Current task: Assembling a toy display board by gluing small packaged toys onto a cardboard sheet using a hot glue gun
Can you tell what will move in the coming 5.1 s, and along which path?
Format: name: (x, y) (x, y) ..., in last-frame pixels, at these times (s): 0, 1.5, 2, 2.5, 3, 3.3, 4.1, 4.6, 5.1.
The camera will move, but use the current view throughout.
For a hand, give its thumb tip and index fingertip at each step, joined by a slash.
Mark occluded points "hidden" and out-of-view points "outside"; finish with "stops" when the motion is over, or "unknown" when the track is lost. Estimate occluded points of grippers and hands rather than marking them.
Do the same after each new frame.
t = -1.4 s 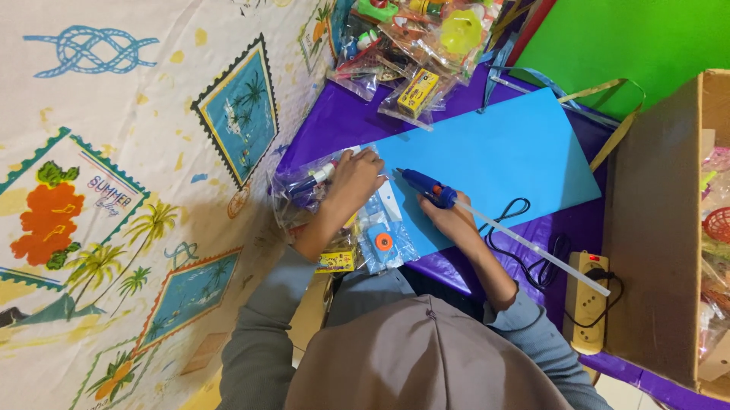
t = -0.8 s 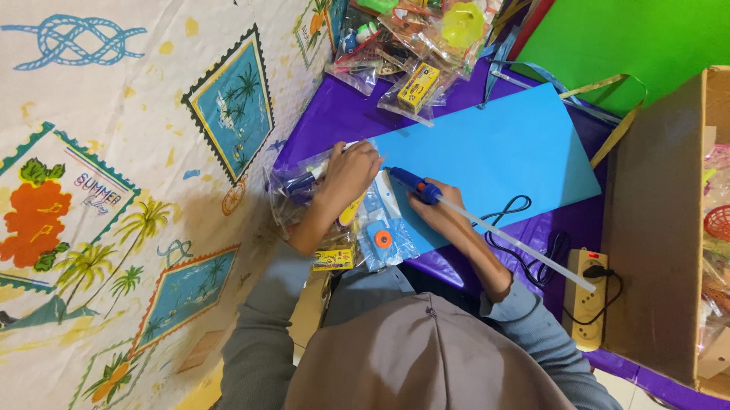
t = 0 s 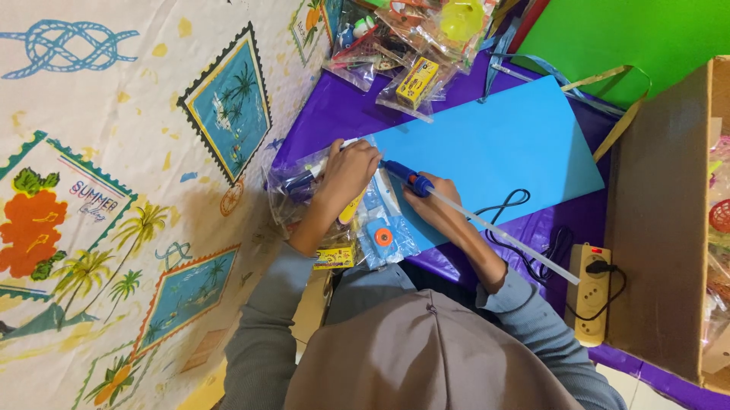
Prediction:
blue hot glue gun: (414, 181) (416, 184) (419, 188) (415, 192) (427, 189) (430, 188) (431, 188) (420, 189) (419, 188)
left hand: (379, 156)/(375, 163) (379, 157)/(375, 163) (378, 156)/(375, 162) (379, 164)/(380, 161) (380, 173)/(379, 169) (379, 181)/(379, 168) (385, 168)/(382, 166) stops
right hand: (404, 190)/(417, 195) (406, 190)/(423, 203) (409, 193)/(422, 205) (406, 199)/(422, 204) (414, 196)/(426, 202) (416, 197)/(426, 202) (418, 198)/(426, 201) (408, 194)/(421, 201) (408, 195)/(421, 201)

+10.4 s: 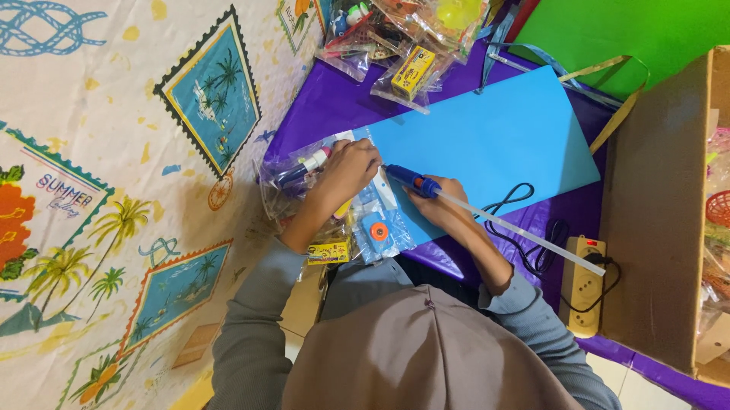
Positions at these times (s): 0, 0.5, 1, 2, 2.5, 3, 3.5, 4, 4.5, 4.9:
left hand: (380, 164)/(376, 167) (380, 164)/(376, 166) (379, 164)/(376, 167) (380, 175)/(378, 169) (369, 177)/(375, 169) (372, 174)/(378, 169) stops

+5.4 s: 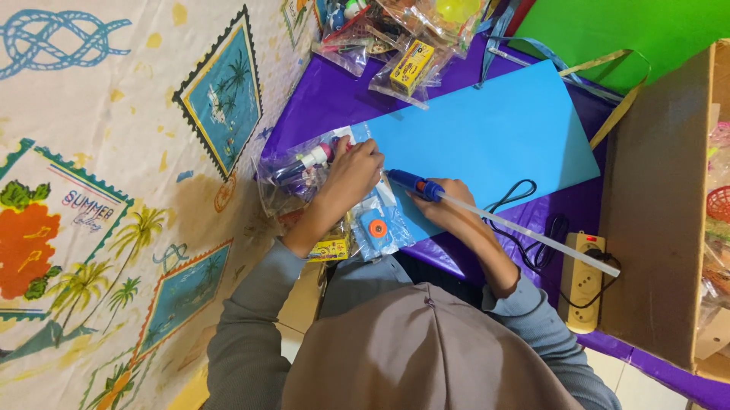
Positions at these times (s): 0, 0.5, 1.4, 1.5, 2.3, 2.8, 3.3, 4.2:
blue hot glue gun: (423, 187) (420, 179) (458, 187) (459, 188) (484, 188) stops
left hand: (378, 170)/(374, 170) (378, 169)/(376, 169) (385, 178)/(385, 175) (385, 182)/(386, 177) (383, 165)/(380, 153) (379, 167)/(376, 150) stops
right hand: (412, 196)/(427, 204) (417, 195)/(428, 191) (482, 205)/(463, 178) (481, 202)/(467, 183) (410, 196)/(392, 175) (395, 189)/(388, 173) (410, 152)/(399, 142) (396, 148)/(382, 133)

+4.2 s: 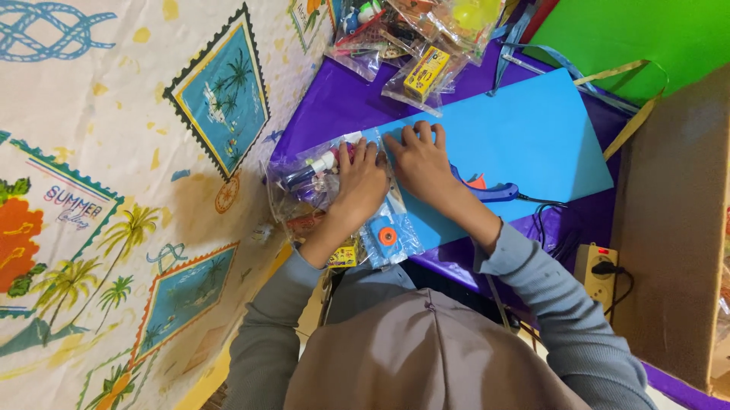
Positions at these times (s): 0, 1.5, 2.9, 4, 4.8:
clear packet with yellow and pink toy: (343, 189) (349, 192) (353, 193) stops
left hand: (385, 175)/(381, 156) (388, 162)/(387, 148) (397, 168)/(406, 164) (418, 230)/(410, 212) (429, 252)/(427, 247)
right hand: (402, 155)/(388, 139) (415, 157)/(415, 158) (414, 209)/(420, 210) (443, 217)/(448, 219) (423, 214)/(426, 216)

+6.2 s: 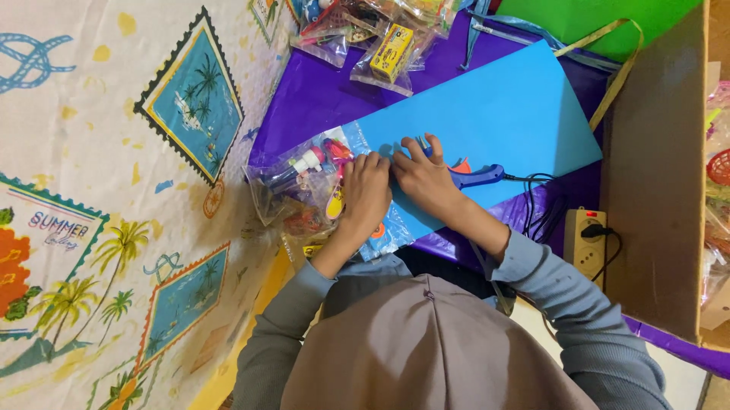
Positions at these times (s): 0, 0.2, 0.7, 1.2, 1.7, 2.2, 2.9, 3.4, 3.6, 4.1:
left hand: (383, 185)/(385, 172) (382, 186)/(384, 169) (387, 168)/(387, 171) (396, 171)/(386, 166) (400, 166)/(391, 169) (417, 167)/(413, 174) (390, 172)/(398, 170) (386, 174)/(396, 171) (393, 177)/(404, 174) (405, 213)/(403, 203)
right hand: (399, 161)/(398, 169) (401, 163)/(400, 172) (409, 167)/(412, 171) (429, 169)/(430, 172) (432, 170)/(434, 172) (427, 174)/(429, 177) (403, 200)/(404, 205) (407, 195)/(403, 199) (418, 192)/(417, 195) (427, 205)/(431, 205)

